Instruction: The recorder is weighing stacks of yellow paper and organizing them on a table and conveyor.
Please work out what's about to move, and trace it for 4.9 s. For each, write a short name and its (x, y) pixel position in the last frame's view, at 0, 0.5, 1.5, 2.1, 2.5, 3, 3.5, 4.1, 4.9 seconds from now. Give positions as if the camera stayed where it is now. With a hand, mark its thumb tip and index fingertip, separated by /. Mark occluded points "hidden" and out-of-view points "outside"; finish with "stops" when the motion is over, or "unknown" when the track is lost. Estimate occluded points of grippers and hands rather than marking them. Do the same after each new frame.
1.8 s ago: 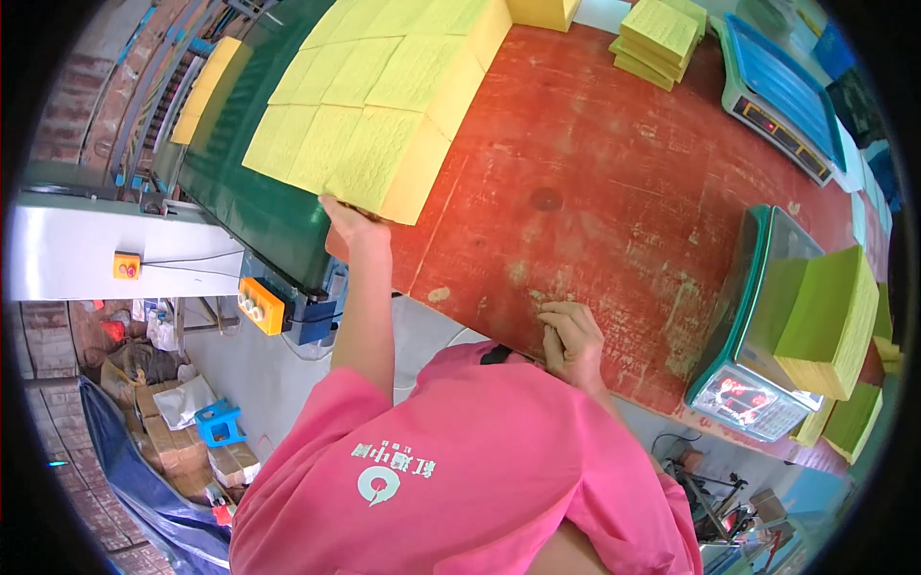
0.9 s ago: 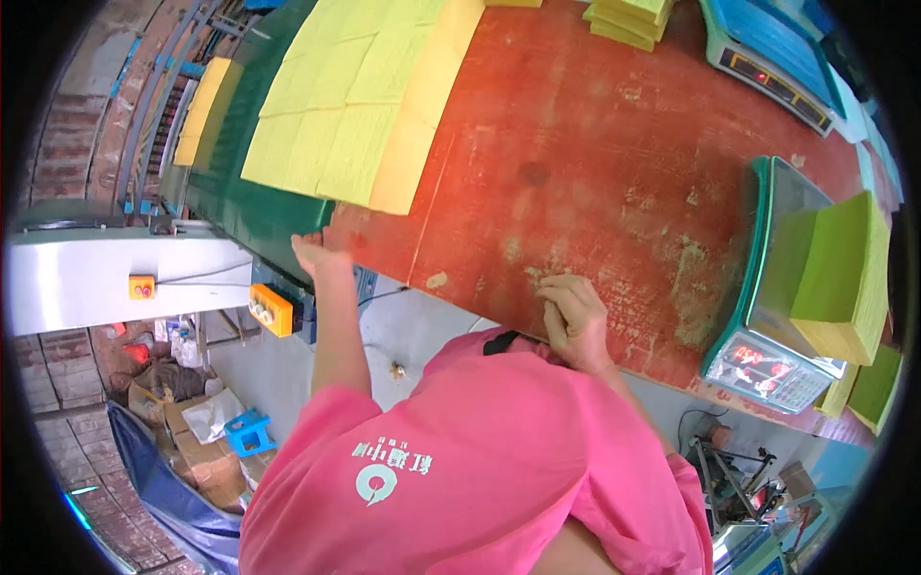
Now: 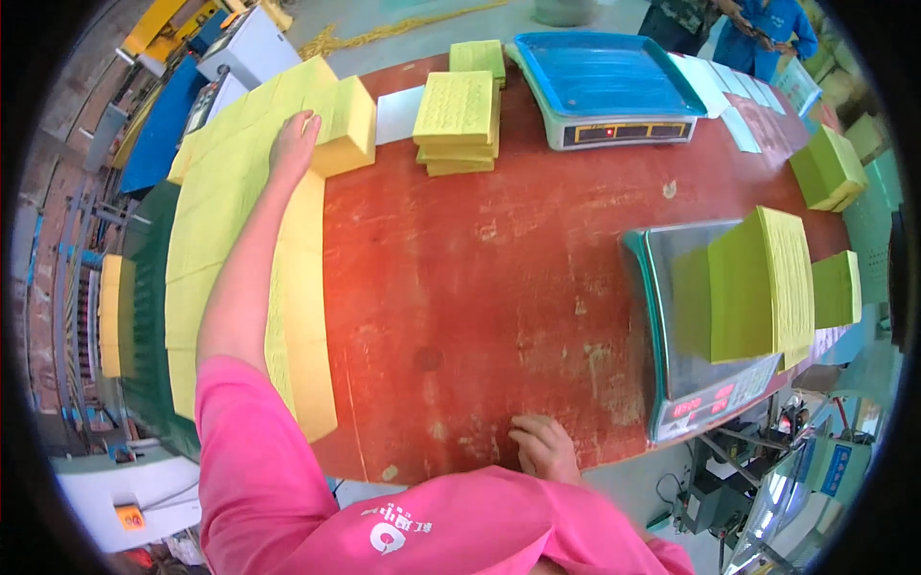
stack of yellow paper: (343, 126) (351, 134) (470, 405) (503, 467) (491, 462) (453, 482) (458, 485) (832, 282) (790, 232)
left hand: (315, 119)/(309, 115) (352, 86)/(345, 95) (476, 354)/(463, 357) (568, 524)/(573, 509) (450, 475)/(478, 459) (429, 510)/(435, 484) (425, 511)/(432, 481) (845, 299)/(806, 243) (829, 232)/(772, 205)
right hand: (524, 448)/(517, 433) (521, 458)/(521, 436) (554, 447)/(551, 438) (482, 423)/(468, 393) (531, 441)/(527, 419) (500, 499)/(506, 469) (514, 489)/(516, 457) (836, 294)/(819, 266) (800, 256)/(784, 239)

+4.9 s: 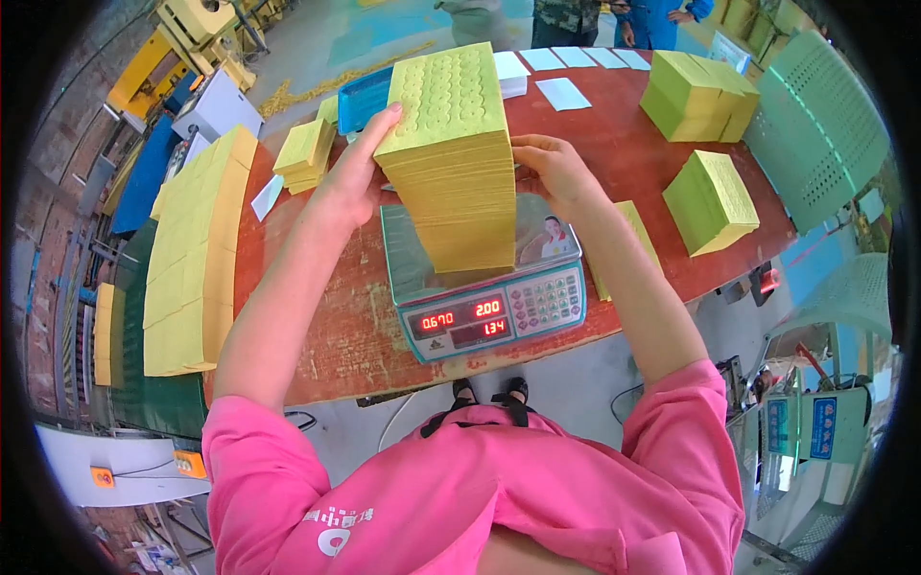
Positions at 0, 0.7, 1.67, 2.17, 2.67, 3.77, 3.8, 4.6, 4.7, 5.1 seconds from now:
small bundle of yellow paper: hidden hidden hidden hidden hidden (435, 70) (437, 67) (750, 185) (737, 185) (732, 181)
left hand: (396, 106)/(413, 122) (396, 154)/(414, 144) (340, 341)/(321, 332) (337, 336)/(321, 329) (418, 188)/(416, 130) (410, 99)/(419, 76) (412, 89)/(421, 65) (692, 264)/(692, 228) (699, 255)/(692, 227) (722, 241)/(708, 210)
right hand: (511, 150)/(498, 147) (542, 139)/(530, 138) (611, 316)/(596, 309) (610, 325)/(598, 318) (584, 330)/(573, 325) (547, 285)/(528, 278) (555, 262)/(532, 256) (771, 191)/(759, 172) (762, 188)/(749, 171) (749, 183)/(734, 167)

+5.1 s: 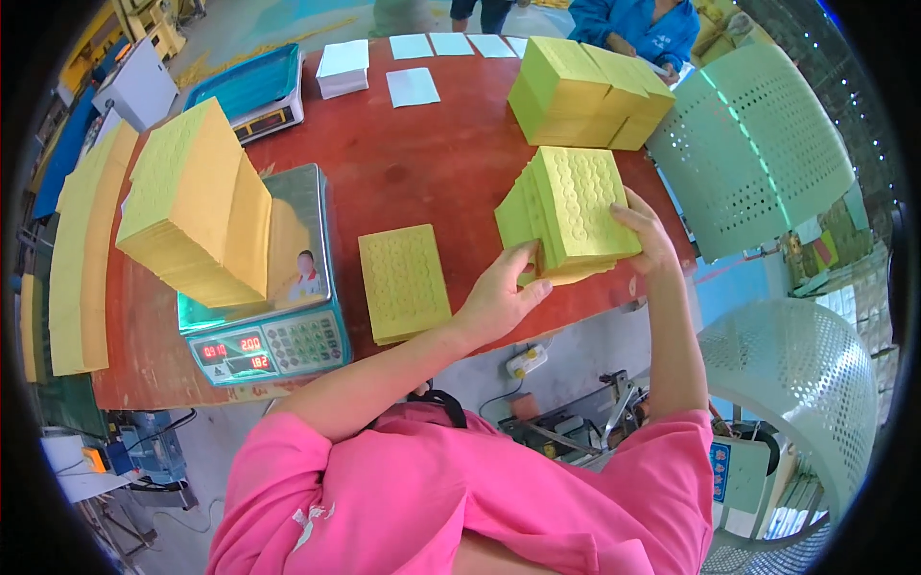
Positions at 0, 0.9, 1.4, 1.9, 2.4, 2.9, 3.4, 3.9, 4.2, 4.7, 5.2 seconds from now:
small bundle of yellow paper: (587, 206) (580, 209) (564, 213) (578, 210) (578, 210) (578, 210) (578, 210) hidden hidden hidden hidden
thin bunch of yellow sheets: hidden hidden hidden hidden hidden (147, 176) (291, 241) (589, 203) stops
left hand: (547, 286)/(539, 242) (561, 298)/(548, 249) (521, 318)/(512, 261) (124, 266)/(121, 244) (148, 227)/(145, 203) (134, 225)/(130, 217) (293, 381)/(285, 358) (319, 353)/(313, 321) (317, 355)/(311, 326) (229, 369)/(220, 349) (111, 299)/(126, 280)
right hand: (613, 210)/(602, 185) (614, 208)/(608, 194) (591, 224)/(597, 200) (577, 218)/(582, 185) (427, 277)/(416, 248) (410, 299)/(401, 274) (367, 258)/(367, 204) (620, 218)/(613, 191) (618, 220)/(611, 194) (644, 216)/(646, 193) (411, 219)/(411, 179)

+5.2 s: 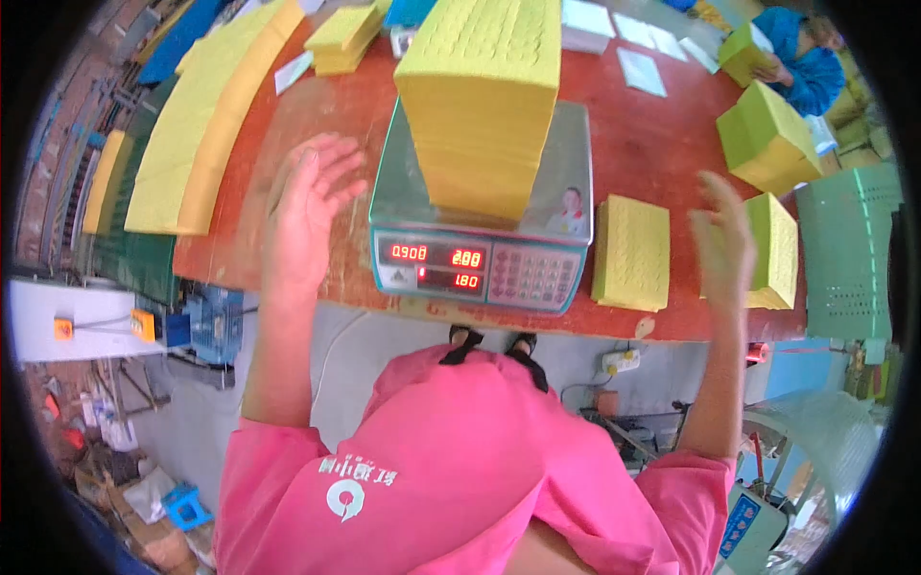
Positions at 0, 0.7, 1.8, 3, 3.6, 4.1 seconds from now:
tall stack of yellow paper: (479, 108) (459, 141) (800, 86) (731, 120) (715, 115) (746, 124)
left hand: (309, 152)/(335, 137) (407, 79)/(423, 93) outside (712, 95)/(696, 94) (688, 164)/(679, 132) (716, 166)/(711, 132)
right hand: (700, 211)/(707, 177) (541, 141)/(529, 132) (828, 148)/(790, 129) (715, 195)/(713, 182) (720, 197)/(718, 187) (772, 196)/(784, 196)

